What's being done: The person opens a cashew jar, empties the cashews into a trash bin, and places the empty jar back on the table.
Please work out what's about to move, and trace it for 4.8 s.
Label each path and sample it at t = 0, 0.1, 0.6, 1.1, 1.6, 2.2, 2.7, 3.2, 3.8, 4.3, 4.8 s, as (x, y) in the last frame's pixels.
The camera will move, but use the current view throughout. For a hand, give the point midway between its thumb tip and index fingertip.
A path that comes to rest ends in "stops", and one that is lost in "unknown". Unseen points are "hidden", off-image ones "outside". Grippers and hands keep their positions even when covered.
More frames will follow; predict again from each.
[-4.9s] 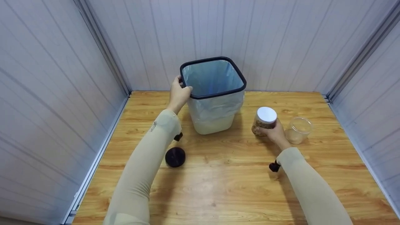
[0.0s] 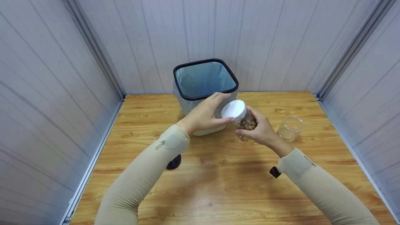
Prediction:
clear jar of cashews: (244, 122) (243, 122) (242, 125) (240, 128) stops
silver-white round jar lid: (234, 110) (233, 111) (231, 113) (230, 116) (229, 116) (231, 116) (233, 115) (231, 116) (229, 119) stops
left hand: (231, 106) (232, 106) (236, 110) (235, 113) (235, 114) (237, 113) (236, 113) (237, 112) (231, 118) stops
right hand: (236, 117) (235, 118) (233, 121) (230, 123) (230, 125) (231, 124) (232, 123) (232, 126) stops

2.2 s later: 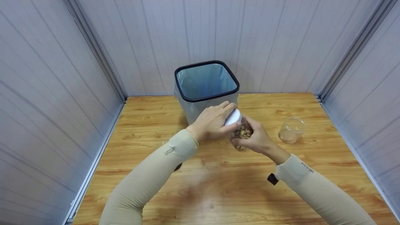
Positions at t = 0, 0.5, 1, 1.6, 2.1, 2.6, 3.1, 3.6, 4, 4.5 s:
left hand: (237, 114) (237, 114) (238, 114) (231, 120) (231, 120) (230, 120) (231, 115) (228, 122) stops

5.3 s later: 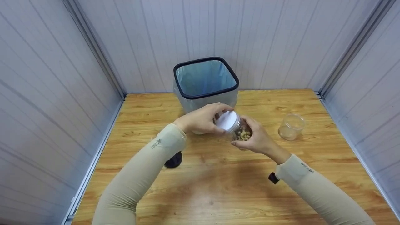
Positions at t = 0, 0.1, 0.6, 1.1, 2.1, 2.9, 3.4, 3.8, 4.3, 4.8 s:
silver-white round jar lid: (227, 121) (227, 121) (228, 121) (227, 122) (226, 122) (225, 123) (225, 123) (222, 120) (217, 120) (212, 121)
left hand: (228, 120) (228, 120) (229, 119) (226, 122) (228, 122) (228, 122) (227, 121) (225, 119) (220, 119) (215, 121)

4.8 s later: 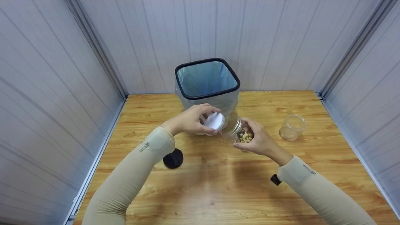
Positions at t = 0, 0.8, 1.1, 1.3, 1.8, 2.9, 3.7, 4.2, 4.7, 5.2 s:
silver-white round jar lid: (214, 122) (207, 128) (204, 131) (204, 135) (203, 142) (201, 151) (200, 154) (200, 156) stops
left hand: (216, 121) (208, 127) (207, 130) (206, 133) (205, 140) (205, 150) (203, 154) (201, 156) (202, 158) (202, 160)

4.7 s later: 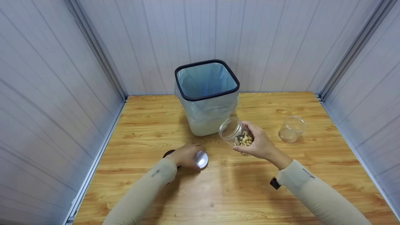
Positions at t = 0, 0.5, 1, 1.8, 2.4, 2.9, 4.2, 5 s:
left hand: (201, 160) (201, 161) (201, 161) (201, 149) (194, 141) (187, 133) (175, 107) (174, 97)

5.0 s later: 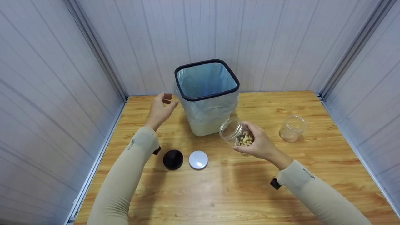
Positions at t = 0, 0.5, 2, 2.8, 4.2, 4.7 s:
clear jar of cashews: (238, 134) (238, 134) (238, 133) (239, 127) (238, 108) (239, 98)
left hand: (173, 98) (173, 90) (179, 84) stops
right hand: (233, 135) (233, 135) (233, 134) (234, 127) (234, 110) (235, 100)

